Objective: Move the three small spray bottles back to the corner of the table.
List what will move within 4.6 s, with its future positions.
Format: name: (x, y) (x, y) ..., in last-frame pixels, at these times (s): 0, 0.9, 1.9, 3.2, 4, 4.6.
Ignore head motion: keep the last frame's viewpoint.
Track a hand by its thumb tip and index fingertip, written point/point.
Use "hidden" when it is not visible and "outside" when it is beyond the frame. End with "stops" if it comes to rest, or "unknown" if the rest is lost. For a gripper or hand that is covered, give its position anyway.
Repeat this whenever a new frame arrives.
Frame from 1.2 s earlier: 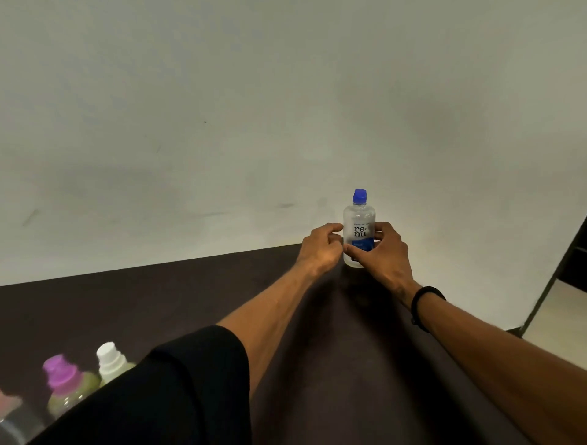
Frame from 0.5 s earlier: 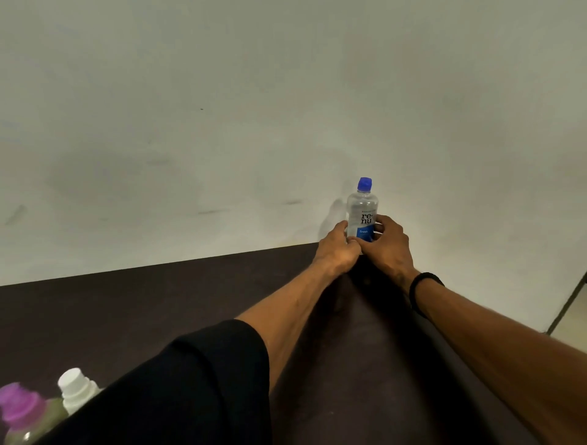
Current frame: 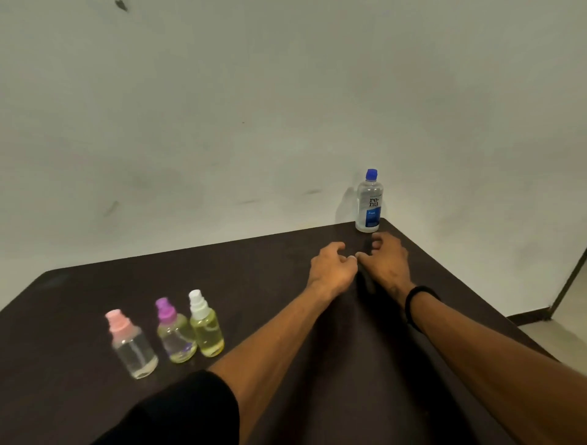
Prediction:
clear spray bottle with pink cap: (132, 346) (132, 346) (104, 265) (114, 242) stops
yellow spray bottle with white cap: (206, 326) (206, 326) (169, 256) (134, 239) stops
spray bottle with purple cap: (175, 333) (175, 333) (175, 333) (175, 333) (175, 333) (137, 328)
left hand: (354, 257)/(342, 241) (109, 383)/(69, 375) (110, 273)/(103, 265) (116, 255)/(108, 248) (105, 301)/(110, 295) (110, 339)/(120, 340)
right hand: (357, 255)/(374, 235) (187, 366)/(213, 313) (159, 271)/(170, 250) (123, 255)/(139, 244) (208, 295)/(195, 302) (115, 356)/(145, 320)

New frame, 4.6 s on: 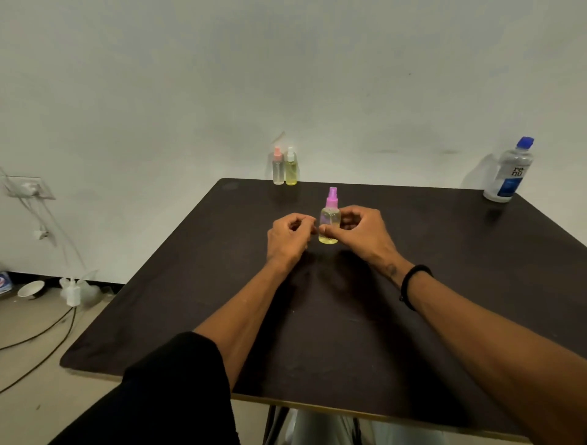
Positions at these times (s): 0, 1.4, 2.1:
spray bottle with purple cap: (329, 218) (304, 171) (302, 169)
left hand: (311, 221)/(316, 224) (281, 183)/(282, 186) (277, 178)/(270, 171)
right hand: (320, 230)/(330, 216) (297, 176)/(307, 171) (295, 175)/(305, 171)

